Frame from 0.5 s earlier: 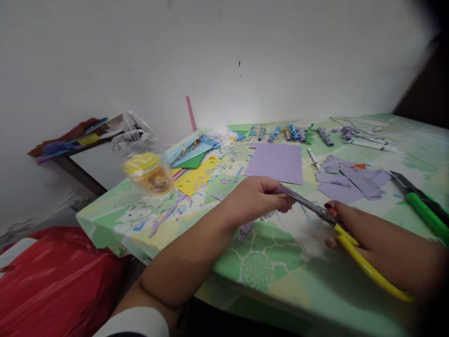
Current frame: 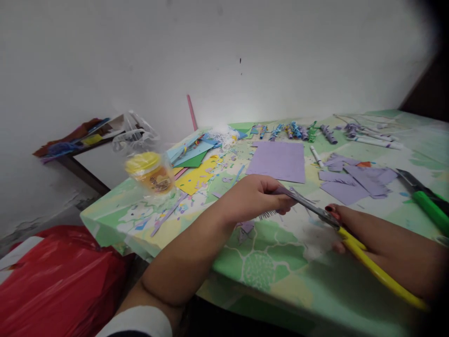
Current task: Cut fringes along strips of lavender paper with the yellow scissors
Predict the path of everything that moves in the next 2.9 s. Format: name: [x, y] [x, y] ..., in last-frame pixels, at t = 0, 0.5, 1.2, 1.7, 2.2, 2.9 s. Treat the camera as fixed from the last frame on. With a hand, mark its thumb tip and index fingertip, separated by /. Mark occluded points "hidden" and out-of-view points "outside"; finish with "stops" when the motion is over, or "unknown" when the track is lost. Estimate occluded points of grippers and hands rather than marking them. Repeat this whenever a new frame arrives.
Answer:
left hand: [292, 207]/[291, 209] [293, 207]/[289, 211] [289, 192]/[289, 201] [293, 200]/[297, 205] [298, 200]/[300, 206] [306, 206]/[303, 211]
right hand: [326, 239]/[319, 224] [325, 235]/[326, 223] [329, 230]/[329, 215] [328, 232]/[323, 215] [330, 234]/[326, 217] [327, 238]/[326, 226]

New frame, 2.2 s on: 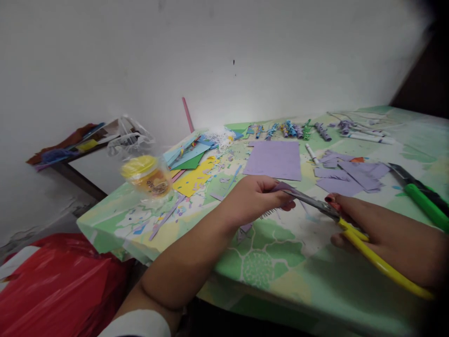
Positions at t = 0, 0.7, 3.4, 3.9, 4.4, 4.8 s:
left hand: [293, 197]/[295, 203] [301, 202]/[298, 208] [290, 200]/[293, 207] [292, 202]/[294, 208] [293, 206]/[296, 210] [290, 200]/[292, 205]

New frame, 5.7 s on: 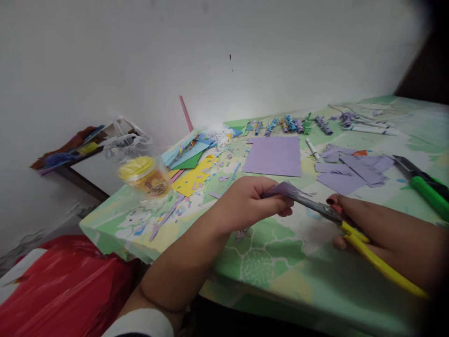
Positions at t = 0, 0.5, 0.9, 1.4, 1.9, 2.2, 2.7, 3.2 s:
yellow and red handled scissors: [348, 229] [349, 225] [351, 224] [351, 227] [354, 226] [358, 221] stops
fringed lavender paper strip: [279, 191] [277, 186] [274, 183] [279, 189] [279, 191] [283, 188] [280, 186] [275, 183]
left hand: [289, 202]/[293, 210] [292, 197]/[292, 205] [286, 190]/[287, 200] [289, 200]/[291, 208] [293, 204]/[294, 210] [300, 207]/[297, 210] [297, 199]/[291, 202] [290, 193]/[284, 197]
right hand: [326, 233]/[323, 218] [327, 230]/[325, 215] [332, 229]/[331, 215] [331, 232]/[326, 216] [332, 232]/[334, 219] [334, 227]/[336, 213] [335, 227]/[337, 215] [338, 229]/[328, 203]

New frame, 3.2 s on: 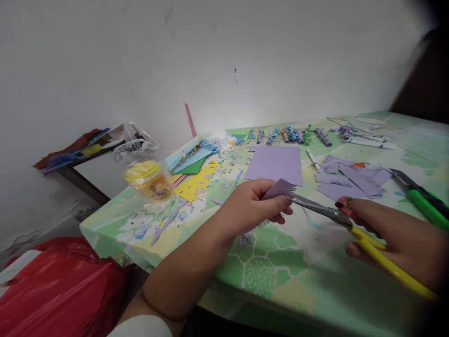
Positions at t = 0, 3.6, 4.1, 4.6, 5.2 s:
fringed lavender paper strip: [279, 192] [287, 201] [285, 196] [287, 199] [286, 199]
left hand: [293, 202]/[287, 205] [300, 218]/[298, 221] [299, 211]/[295, 216] [301, 215]/[298, 220] [302, 215]/[295, 221]
right hand: [339, 239]/[329, 212] [339, 249]/[330, 225] unknown

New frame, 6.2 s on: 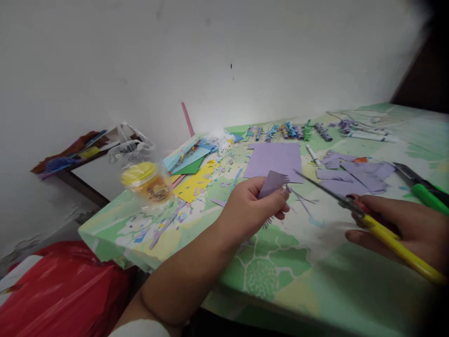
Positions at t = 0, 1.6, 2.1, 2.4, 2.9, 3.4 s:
yellow and red handled scissors: [368, 221] [364, 198] [357, 222] stops
fringed lavender paper strip: [272, 188] [298, 206] [295, 209] [292, 201] [294, 202] [317, 205]
left hand: [292, 192]/[285, 206] [307, 206]/[311, 207] [302, 196]/[310, 199] [301, 188]/[303, 193] [302, 193]/[311, 197] [320, 213]/[342, 201]
right hand: [336, 226]/[350, 226] [352, 173]/[353, 171] [363, 187]/[366, 186] [360, 186]/[348, 179] [362, 186]/[378, 191] [330, 190]/[345, 192]

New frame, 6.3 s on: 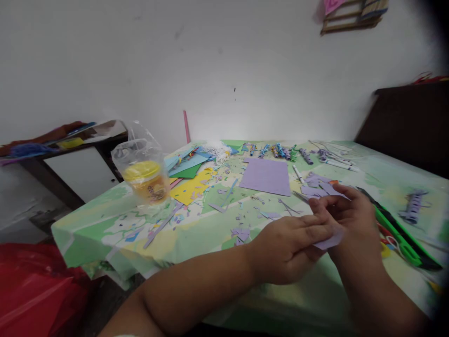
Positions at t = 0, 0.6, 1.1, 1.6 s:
fringed lavender paper strip: [328, 238] [282, 206] [290, 214] [287, 214]
left hand: [325, 252]/[350, 236] [289, 196]/[292, 203] [292, 200]/[287, 209] [292, 201]/[282, 212]
right hand: [308, 198]/[327, 187] [286, 214]/[287, 202] [293, 209]/[293, 209] [286, 224]/[289, 226]

